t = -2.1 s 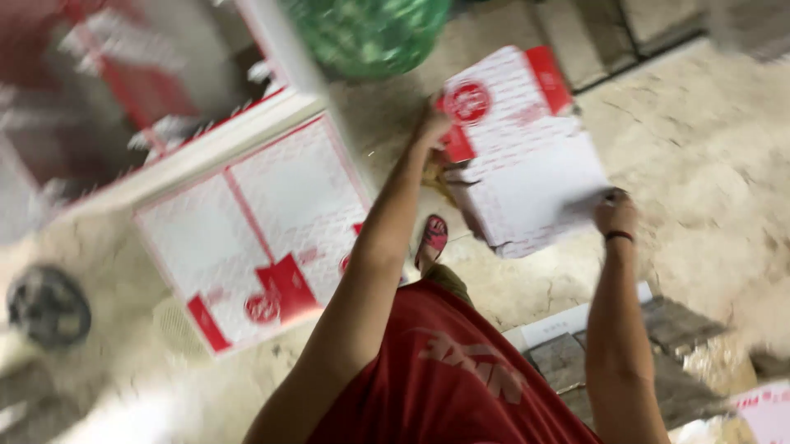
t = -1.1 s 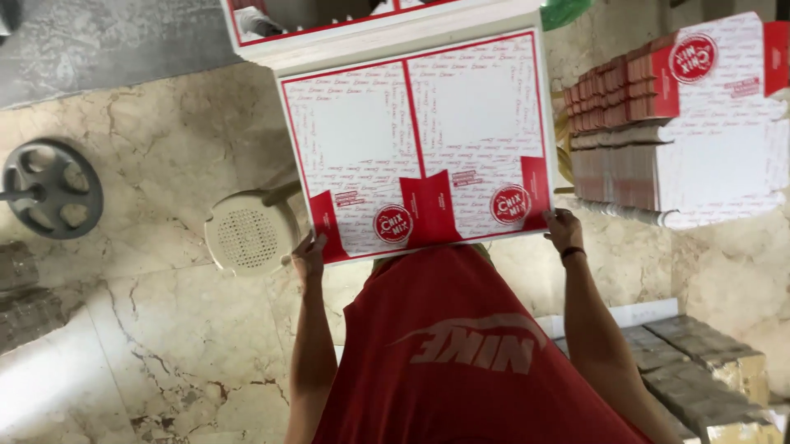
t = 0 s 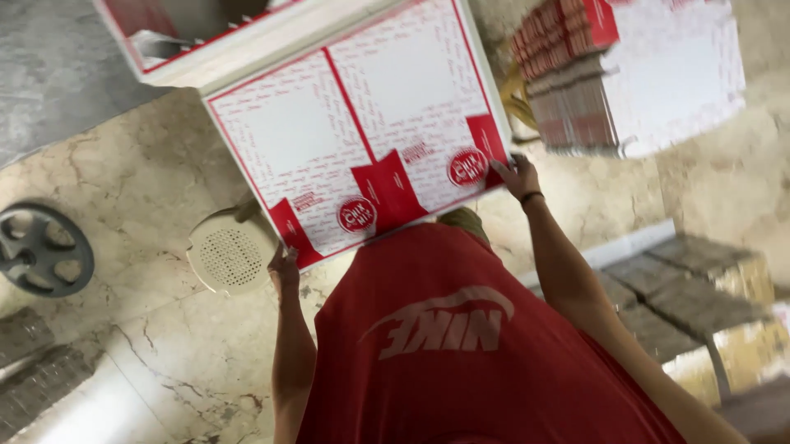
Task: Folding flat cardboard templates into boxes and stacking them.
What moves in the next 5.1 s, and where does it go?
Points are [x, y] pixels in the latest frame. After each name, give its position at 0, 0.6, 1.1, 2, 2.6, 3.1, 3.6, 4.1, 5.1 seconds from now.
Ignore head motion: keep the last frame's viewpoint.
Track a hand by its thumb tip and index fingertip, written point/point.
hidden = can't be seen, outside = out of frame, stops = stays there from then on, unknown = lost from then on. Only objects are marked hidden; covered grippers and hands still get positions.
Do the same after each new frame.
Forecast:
red and white printed die-cut cardboard sheet: [363, 138] [360, 136] [356, 138] [360, 124] [355, 126] [353, 120] [351, 139] [355, 158] [367, 166]
left hand: [293, 248]/[279, 239] [293, 250]/[278, 241] [294, 247]/[276, 238] [436, 152]/[466, 103] [432, 121]/[452, 69] [442, 119]/[453, 73] [376, 181]/[406, 158] [401, 184]/[407, 148] [373, 226]/[362, 180]
right hand: [490, 162]/[505, 157] [496, 167]/[511, 166] [490, 159]/[494, 160] [478, 167]/[493, 178] [481, 92]/[475, 119] [489, 93]/[475, 118] [474, 208]/[465, 201] [408, 235]/[405, 232] [393, 241]/[405, 228]

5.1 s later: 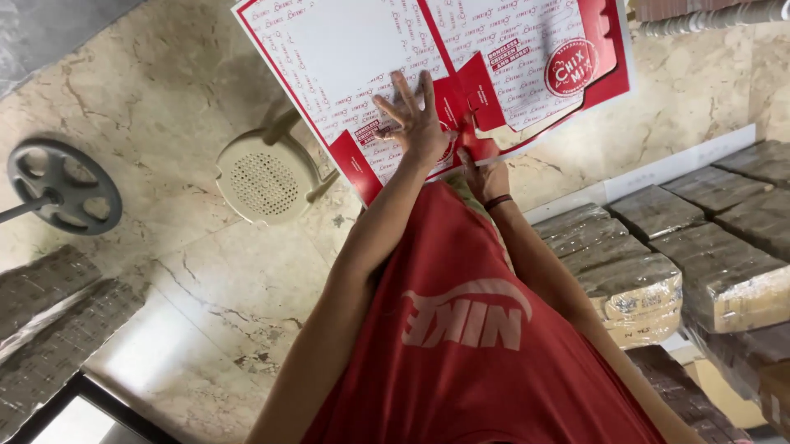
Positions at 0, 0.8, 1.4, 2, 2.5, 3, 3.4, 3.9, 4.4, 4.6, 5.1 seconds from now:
red and white printed die-cut cardboard sheet: [438, 43] [440, 36] [435, 40] [430, 44] [442, 53] [439, 54] [437, 38] [434, 20] [431, 4] outside [411, 26]
left hand: [432, 132]/[422, 69] [415, 144]/[427, 79] [423, 125]/[432, 64] [423, 103]/[453, 38] [364, 153]/[383, 97] [365, 154]/[385, 94] [346, 169]/[339, 167] [351, 147]/[360, 162] [332, 129]/[355, 145] [330, 124]/[350, 130] [312, 126]/[327, 125]
right hand: [461, 148]/[474, 131] [447, 158]/[454, 155] [476, 128]/[459, 133] [478, 122]/[477, 116] [409, 182]/[398, 183] [406, 187]/[406, 191] [397, 185]/[401, 185] [365, 154]/[387, 155] [342, 117]/[356, 115] [331, 128]/[358, 137] [310, 132]/[323, 133]

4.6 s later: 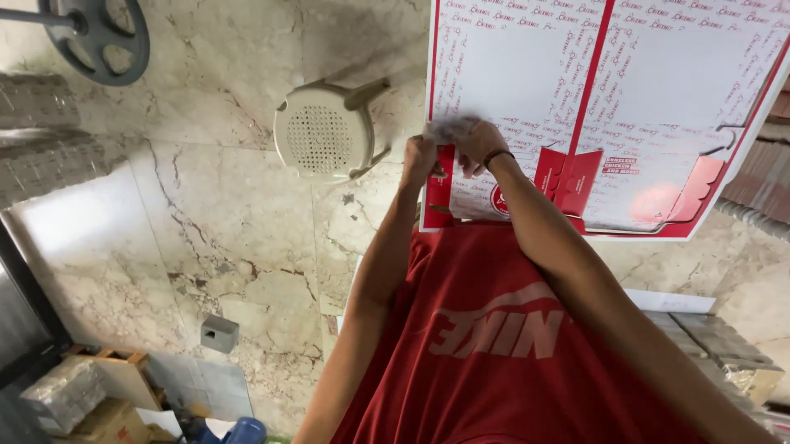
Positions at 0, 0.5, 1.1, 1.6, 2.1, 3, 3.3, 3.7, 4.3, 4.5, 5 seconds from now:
red and white printed die-cut cardboard sheet: [588, 86] [572, 107] [576, 115] [587, 105] [584, 103] [580, 109] [579, 103] [589, 100] [580, 100] [579, 106] [596, 97]
left hand: [434, 134]/[444, 147] [425, 130]/[435, 135] [442, 164]/[445, 141] [530, 152]/[508, 101] [564, 126]/[575, 56] [587, 139]/[564, 130] [590, 142]/[575, 138] [598, 142]/[581, 142] [586, 142]/[582, 145] [595, 136]/[593, 140] [598, 128]/[597, 140]
right hand: [441, 142]/[457, 162] [432, 140]/[436, 144] [544, 176]/[580, 174] [574, 156]/[557, 175] [579, 138]/[567, 158] [600, 145]/[597, 169] [592, 112]/[600, 135] [596, 109]/[606, 130] [594, 137]/[600, 145] [591, 135]/[600, 142] [599, 129]/[605, 123]

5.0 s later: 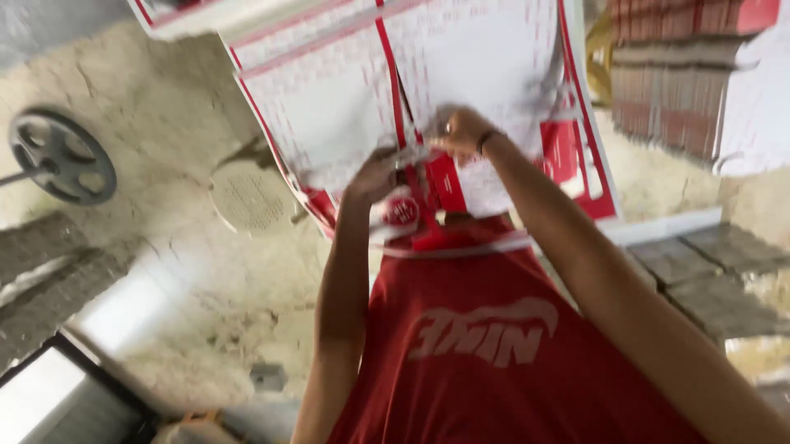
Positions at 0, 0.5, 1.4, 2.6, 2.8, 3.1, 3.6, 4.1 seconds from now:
red and white printed die-cut cardboard sheet: [407, 121] [414, 131] [420, 123] [407, 122] [403, 129] [400, 134] [413, 122] [414, 147]
left hand: [412, 152]/[421, 160] [424, 153]/[434, 158] [428, 152]/[433, 157] [412, 155]/[408, 139] [404, 156]/[391, 142] [416, 187]/[385, 151] [341, 97]/[323, 63] [298, 132]/[287, 112]
right hand: [430, 143]/[435, 135] [432, 130]/[436, 145] [449, 124]/[466, 141] outside outside [587, 186]/[599, 180] [391, 220]/[388, 222] [426, 245]/[427, 240]

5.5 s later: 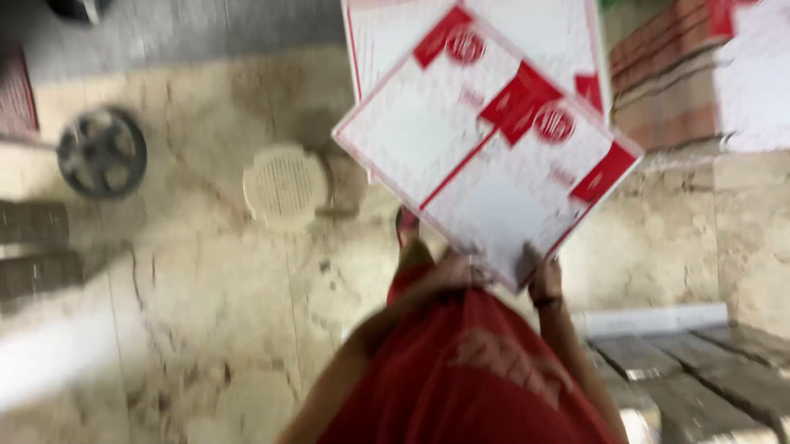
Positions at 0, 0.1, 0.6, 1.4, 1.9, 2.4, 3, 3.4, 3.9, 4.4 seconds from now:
red and white printed die-cut cardboard sheet: [484, 142] [482, 142] [494, 138] [488, 93] [482, 81] [483, 78] [485, 82] [474, 85] [484, 80] [485, 75]
left hand: [489, 279]/[483, 257] [459, 220]/[467, 224] [436, 210]/[433, 201] [412, 197]/[408, 201] [592, 123]/[581, 75] [573, 128]/[597, 76] [566, 112]/[611, 86] [561, 127]/[597, 85] [568, 127]/[597, 87] [521, 126]/[567, 103]
right hand: [530, 257]/[532, 240] [543, 237]/[551, 228] [588, 222]/[591, 213] [628, 157]/[619, 151] [617, 139]/[617, 142] [621, 115]/[620, 122] [621, 109]/[627, 111] [611, 142]/[612, 142] [615, 133]/[622, 136] [618, 136]/[609, 147]

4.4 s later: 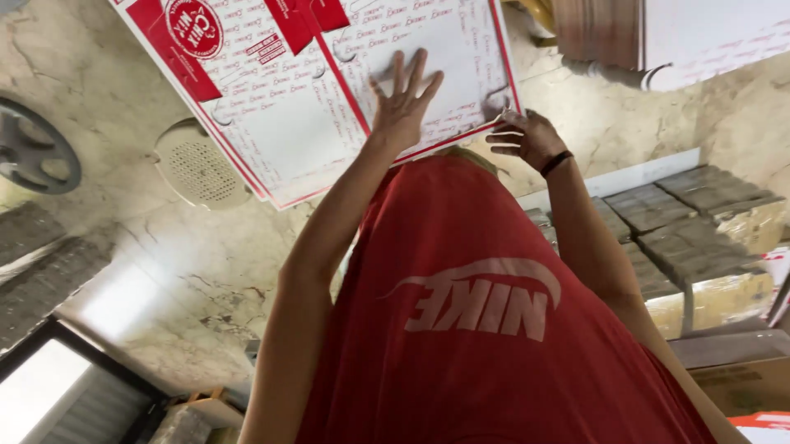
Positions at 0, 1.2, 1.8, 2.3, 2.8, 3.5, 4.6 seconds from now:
left hand: [396, 118]/[444, 72] [390, 115]/[432, 82] [395, 109]/[439, 80] [398, 105]/[431, 77] [472, 142]/[475, 132] [454, 169]/[443, 155] [333, 57]/[351, 66]
right hand: [501, 116]/[499, 121] [392, 150]/[390, 161] [388, 152]/[386, 145] [412, 156]/[414, 154] [503, 122]/[503, 111] [498, 110]/[500, 109] [506, 90]/[524, 90]

